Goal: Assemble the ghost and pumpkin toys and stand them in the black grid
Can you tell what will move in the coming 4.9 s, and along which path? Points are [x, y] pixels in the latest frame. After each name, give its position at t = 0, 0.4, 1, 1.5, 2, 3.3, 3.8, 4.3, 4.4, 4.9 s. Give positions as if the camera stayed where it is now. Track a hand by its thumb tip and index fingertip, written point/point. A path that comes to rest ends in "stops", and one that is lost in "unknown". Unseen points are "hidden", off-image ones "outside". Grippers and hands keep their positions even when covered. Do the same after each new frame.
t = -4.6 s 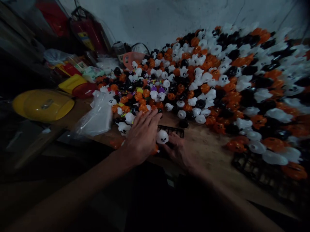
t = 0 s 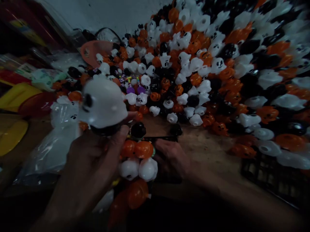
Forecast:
white ghost toy with black collar: [103, 103] [49, 64] [163, 95] [188, 95] [154, 133] hidden [149, 135] stops
orange pumpkin toy: hidden hidden hidden hidden hidden hidden [194, 155] [174, 174] [174, 175] [161, 187]
left hand: [130, 128]/[134, 122] [127, 122]/[134, 121] [158, 152]/[159, 143] [138, 123]/[139, 111] [149, 138]/[149, 114] [102, 129]/[102, 129] unknown
right hand: [154, 154]/[157, 158] [154, 154]/[153, 154] [173, 142]/[161, 141] [173, 128]/[173, 135] [158, 140]/[155, 140] unknown

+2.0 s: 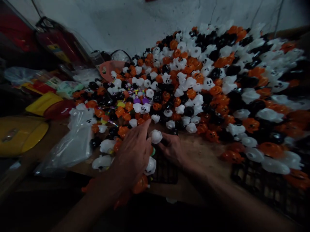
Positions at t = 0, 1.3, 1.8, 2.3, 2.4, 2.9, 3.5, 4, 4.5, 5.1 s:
orange pumpkin toy: hidden hidden [184, 153] [170, 170] [169, 171] [158, 181] [159, 184] stops
white ghost toy with black collar: hidden hidden hidden outside outside outside outside [188, 165] [168, 165] [167, 164]
left hand: [151, 138]/[152, 120] [112, 131]/[111, 132] unknown

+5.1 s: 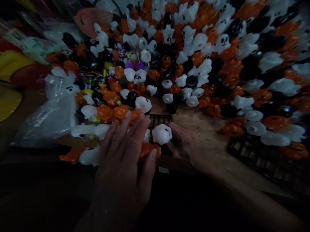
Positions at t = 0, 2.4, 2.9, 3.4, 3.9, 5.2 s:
orange pumpkin toy with yellow collar: hidden hidden [80, 71] [172, 68] [181, 96] [178, 108]
left hand: [154, 151]/[154, 118] [81, 98]/[77, 93] [84, 94]/[81, 93] [22, 62]/[43, 70] [94, 60]/[98, 62] [168, 102]/[171, 82]
right hand: [165, 137]/[163, 138] [90, 73]/[93, 79] [98, 62]/[99, 63] [171, 96]/[173, 103] [185, 113]/[184, 122] [185, 121]/[185, 125]

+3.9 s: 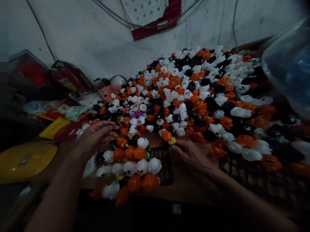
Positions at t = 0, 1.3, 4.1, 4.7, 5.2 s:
orange pumpkin toy with yellow collar: [167, 135] [166, 144] [151, 154] stops
left hand: [116, 126]/[117, 125] [155, 145]/[156, 132] [91, 153]/[97, 150] [106, 155]/[110, 149] [92, 153]/[94, 148]
right hand: [174, 146]/[176, 152] [175, 152]/[176, 155] [142, 125]/[144, 126] [110, 130]/[106, 130] unknown

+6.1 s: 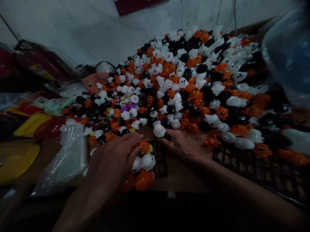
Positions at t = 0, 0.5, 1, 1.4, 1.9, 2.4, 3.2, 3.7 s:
white ghost toy with green collar: [159, 131] [149, 135] [148, 138] [148, 136] stops
black toy: hidden hidden hidden hidden hidden [149, 139] [174, 141] [173, 147]
left hand: [139, 144]/[142, 136] [135, 154]/[142, 141] [142, 133]/[148, 126] [123, 119]/[127, 113] [129, 140]/[132, 133] [101, 112]/[119, 113] [138, 146]/[140, 130] [144, 146]/[150, 128]
right hand: [162, 138]/[162, 141] [154, 140]/[155, 142] [154, 142]/[156, 145] [153, 142]/[154, 143] [157, 138]/[154, 134] [150, 130]/[147, 127] [175, 141]/[173, 136] [174, 143]/[174, 148]

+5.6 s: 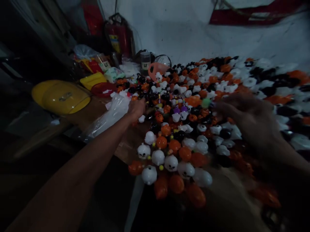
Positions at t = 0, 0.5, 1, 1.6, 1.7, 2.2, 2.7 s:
orange pumpkin toy with green collar: [195, 101] [225, 184] [221, 190] [215, 199] [218, 199] [224, 200] [224, 200]
white ghost toy with red collar: hidden hidden hidden outside outside outside [218, 174]
right hand: [217, 105]/[215, 107] [238, 202]/[232, 196] unknown

